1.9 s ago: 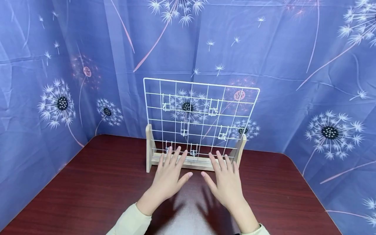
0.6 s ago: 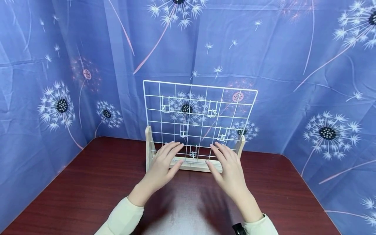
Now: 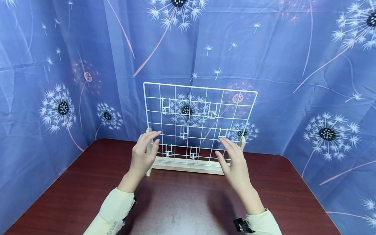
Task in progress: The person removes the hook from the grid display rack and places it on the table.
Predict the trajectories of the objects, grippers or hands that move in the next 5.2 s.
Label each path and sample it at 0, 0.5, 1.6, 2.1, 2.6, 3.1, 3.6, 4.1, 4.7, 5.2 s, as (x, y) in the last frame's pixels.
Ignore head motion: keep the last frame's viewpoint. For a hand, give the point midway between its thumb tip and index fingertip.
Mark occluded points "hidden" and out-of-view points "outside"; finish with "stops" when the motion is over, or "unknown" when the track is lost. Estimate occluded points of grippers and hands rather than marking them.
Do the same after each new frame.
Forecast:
white metal hook: (222, 136) (222, 136) (222, 137) (222, 137) (222, 135) (224, 133) (227, 134) (231, 137) (229, 143) (228, 152)
left hand: (161, 136) (146, 122) (148, 118) stops
right hand: (220, 146) (227, 140) (225, 139) (225, 139) (225, 137) (227, 135) (229, 137) (233, 142) (232, 150) (232, 160)

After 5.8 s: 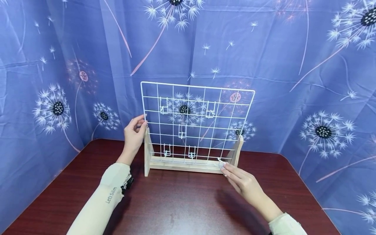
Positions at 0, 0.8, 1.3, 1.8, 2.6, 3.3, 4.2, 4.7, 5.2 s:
white metal hook: (222, 164) (220, 177) (219, 182) (219, 183) (220, 186) (220, 188) stops
right hand: (226, 173) (225, 185) (223, 189) (223, 190) (226, 197) (222, 197) (213, 183) (208, 172) (204, 162)

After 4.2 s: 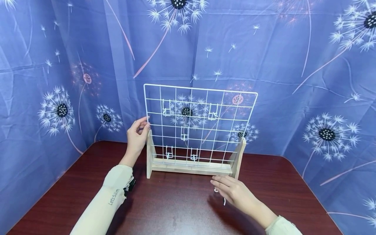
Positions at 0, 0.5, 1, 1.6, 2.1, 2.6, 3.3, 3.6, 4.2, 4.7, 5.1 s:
right hand: (215, 185) (211, 174) (207, 164) (198, 159) (196, 159) (196, 158) (195, 157) (195, 156) (196, 153) (199, 156) (202, 159)

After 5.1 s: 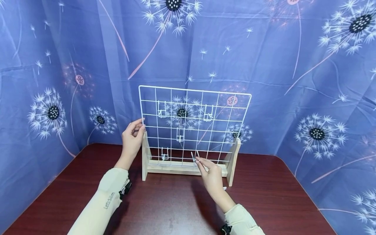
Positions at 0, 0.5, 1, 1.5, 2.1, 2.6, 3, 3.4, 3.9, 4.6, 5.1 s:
white metal hook: (196, 159) (195, 161) (193, 168) (197, 176) (200, 182) (200, 185) (200, 187) (200, 187) stops
right hand: (198, 160) (198, 162) (196, 172) (200, 181) (204, 188) (203, 191) (204, 192) (203, 194) (204, 198) (204, 201) (203, 202)

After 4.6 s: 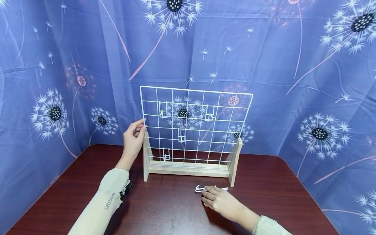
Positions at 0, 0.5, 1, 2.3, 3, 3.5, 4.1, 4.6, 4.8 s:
right hand: (206, 202) (205, 202) (210, 178) (215, 122) (213, 115) (212, 113) (213, 112) (213, 117) (212, 120)

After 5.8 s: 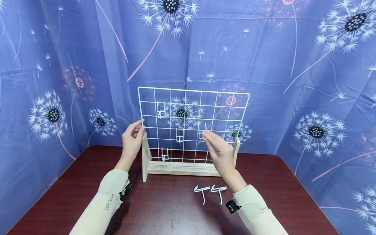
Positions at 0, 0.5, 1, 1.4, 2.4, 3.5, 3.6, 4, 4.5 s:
white metal hook: (202, 133) (197, 143) (193, 152) (192, 158) (186, 169) (182, 182) (182, 182) (182, 185) (182, 186)
right hand: (205, 136) (200, 148) (197, 157) (195, 164) (188, 175) (185, 187) (185, 188) (184, 190) (184, 192)

